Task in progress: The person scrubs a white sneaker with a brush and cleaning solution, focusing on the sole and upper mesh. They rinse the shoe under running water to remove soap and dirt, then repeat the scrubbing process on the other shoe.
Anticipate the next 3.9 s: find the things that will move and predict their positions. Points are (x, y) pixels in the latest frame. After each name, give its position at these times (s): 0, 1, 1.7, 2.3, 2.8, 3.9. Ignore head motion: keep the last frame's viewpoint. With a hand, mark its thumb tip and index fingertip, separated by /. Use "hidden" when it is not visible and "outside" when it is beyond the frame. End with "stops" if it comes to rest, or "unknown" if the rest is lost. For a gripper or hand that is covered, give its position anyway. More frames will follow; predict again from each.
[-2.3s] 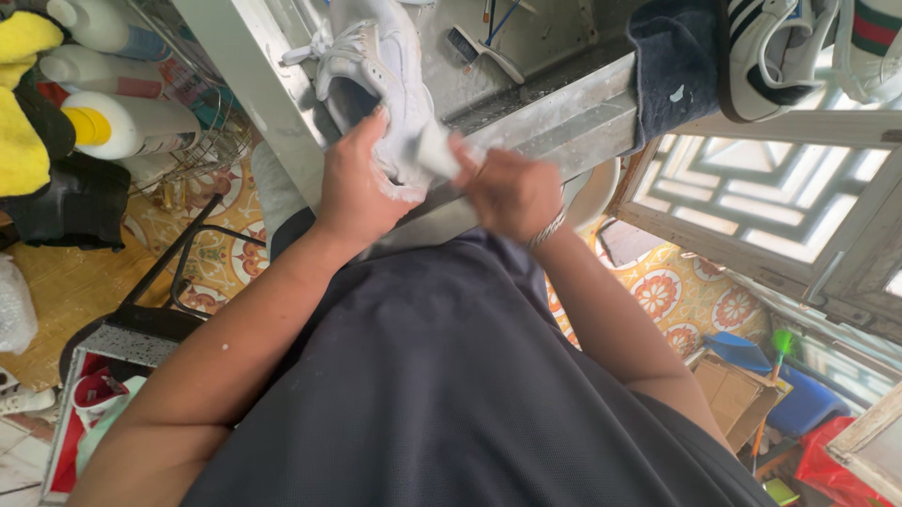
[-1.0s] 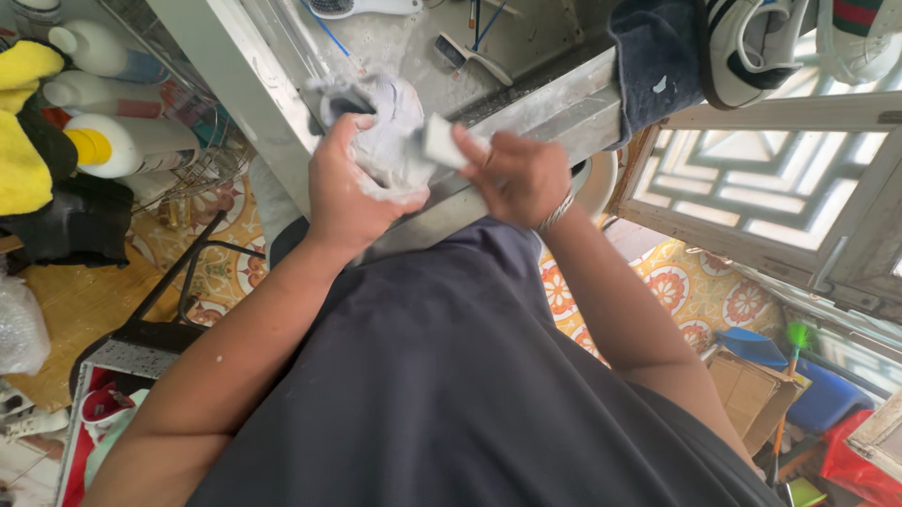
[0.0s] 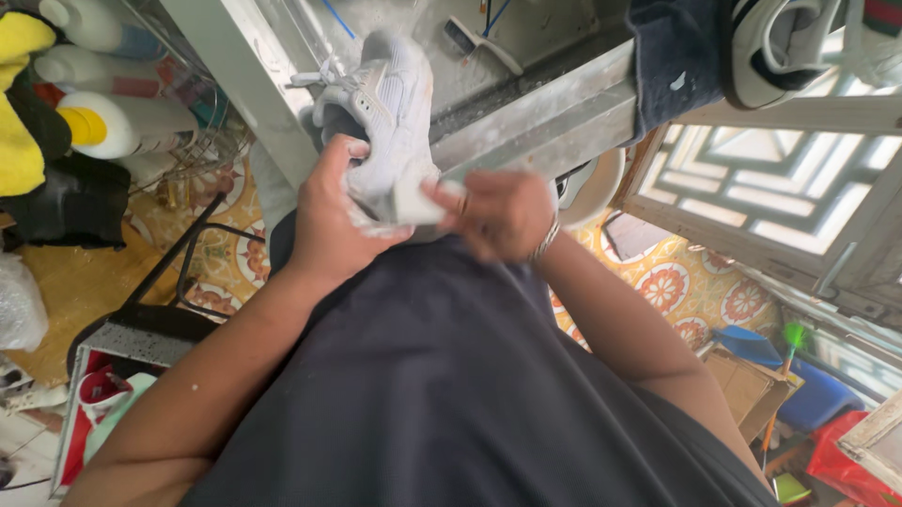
white sneaker: (381, 127) (352, 153) (353, 162) (350, 179) (342, 188) (331, 183)
white scrub brush: (420, 200) (387, 170) (439, 111) (442, 89) (423, 88) (406, 114)
left hand: (423, 225)/(375, 161) (335, 182)/(318, 179) (322, 210)/(303, 205) (313, 231)/(291, 228) (308, 232)/(288, 229) (300, 222)/(287, 217)
right hand: (450, 211)/(432, 172) (431, 170)/(414, 137) (447, 156)/(432, 114) (455, 137)/(438, 94) (434, 139)/(428, 101) (440, 136)/(423, 107)

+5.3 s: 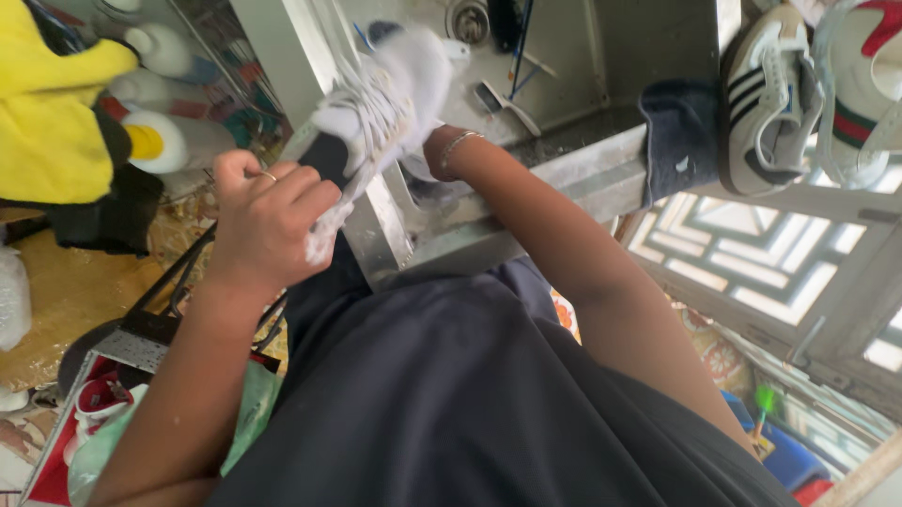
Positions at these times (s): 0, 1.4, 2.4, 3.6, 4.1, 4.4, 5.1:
white sneaker: (369, 120) (444, 149) (471, 145) (459, 137) (439, 132) (421, 129) (360, 113)
white scrub brush: hidden (482, 153) (455, 206) (447, 209) (451, 190) (429, 195) (473, 163)
left hand: (334, 209)/(326, 205) (409, 148)/(451, 142) (411, 130)/(476, 132) (372, 125)/(456, 125) (350, 118)/(440, 120) (323, 114)/(418, 105) (235, 116)/(326, 60)
right hand: (435, 161)/(432, 148) (485, 201)/(490, 162) (494, 217)/(490, 182) (490, 212)/(479, 181) (486, 208)/(472, 193) (478, 194)/(464, 176) (415, 167)/(412, 161)

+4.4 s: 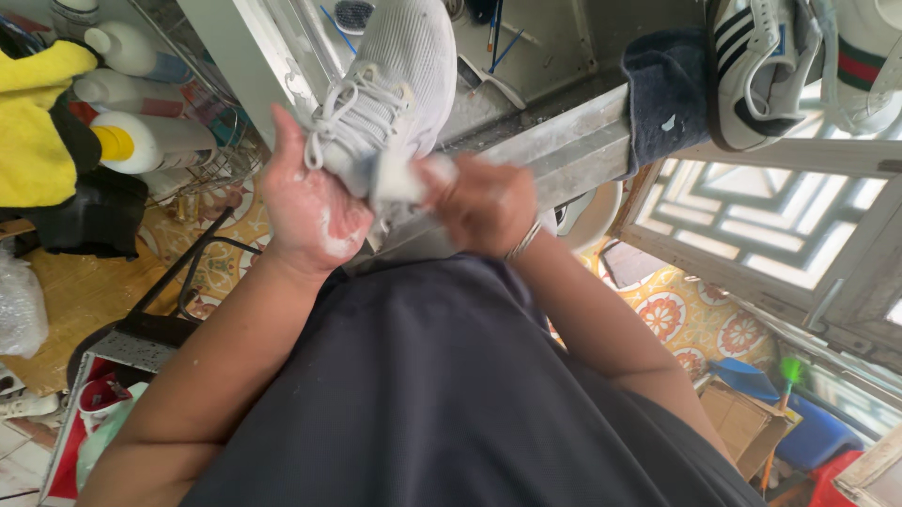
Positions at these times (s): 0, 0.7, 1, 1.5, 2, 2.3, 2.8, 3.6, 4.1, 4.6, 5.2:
white sneaker: (378, 110) (315, 100) (314, 96) (423, 148) (460, 163) (461, 160) (467, 159) (475, 147) (475, 147) (478, 150) (442, 137)
white scrub brush: (399, 179) (441, 142) (459, 126) (489, 101) (492, 129) (480, 140) (498, 135) (507, 148) (542, 144) (545, 132) (534, 106)
left hand: (273, 104)/(373, 86) (187, 116)/(274, 50) (184, 111)/(278, 46) (346, 108)/(421, 89) (405, 110)/(475, 105) (413, 106)/(486, 108) (422, 106)/(490, 111) (438, 104)/(499, 112) (438, 105)/(494, 113) (442, 107)/(498, 114) (481, 181)/(488, 174)
right hand: (451, 173)/(432, 155) (400, 156)/(398, 150) (415, 147)/(409, 142) (522, 133)/(521, 89) (527, 168)/(517, 127) (519, 164)/(520, 130) (531, 164)/(524, 130) (528, 181)/(533, 144) (534, 187)/(546, 153) (524, 184)/(539, 147) (533, 158)/(548, 114)

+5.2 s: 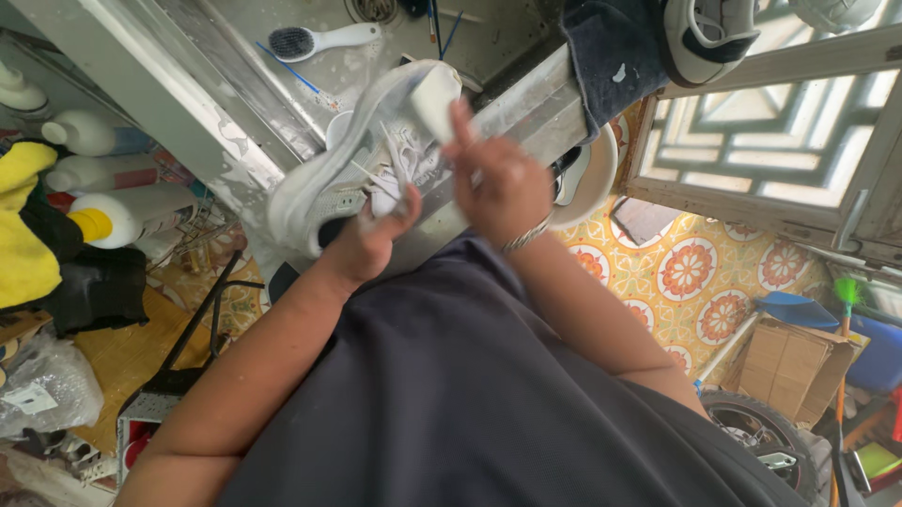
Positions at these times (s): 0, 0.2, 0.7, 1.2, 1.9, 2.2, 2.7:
white sneaker: (359, 158) (348, 180) (353, 192) (352, 201) (363, 196) (348, 201) (215, 172)
white scrub brush: (437, 104) (453, 101) (432, 125) (396, 130) (428, 114) (395, 103) hidden
left hand: (406, 192)/(421, 179) (421, 220)/(428, 202) (429, 240)/(430, 202) (435, 249)/(424, 193) (445, 258)/(431, 190) (428, 262)/(414, 194) (90, 223)/(219, 142)
right hand: (455, 154)/(450, 109) (450, 151)/(450, 110) (446, 161)/(439, 123) (441, 150)/(411, 119) (448, 142)/(421, 117) (419, 123)/(398, 92) (346, 172)/(352, 159)

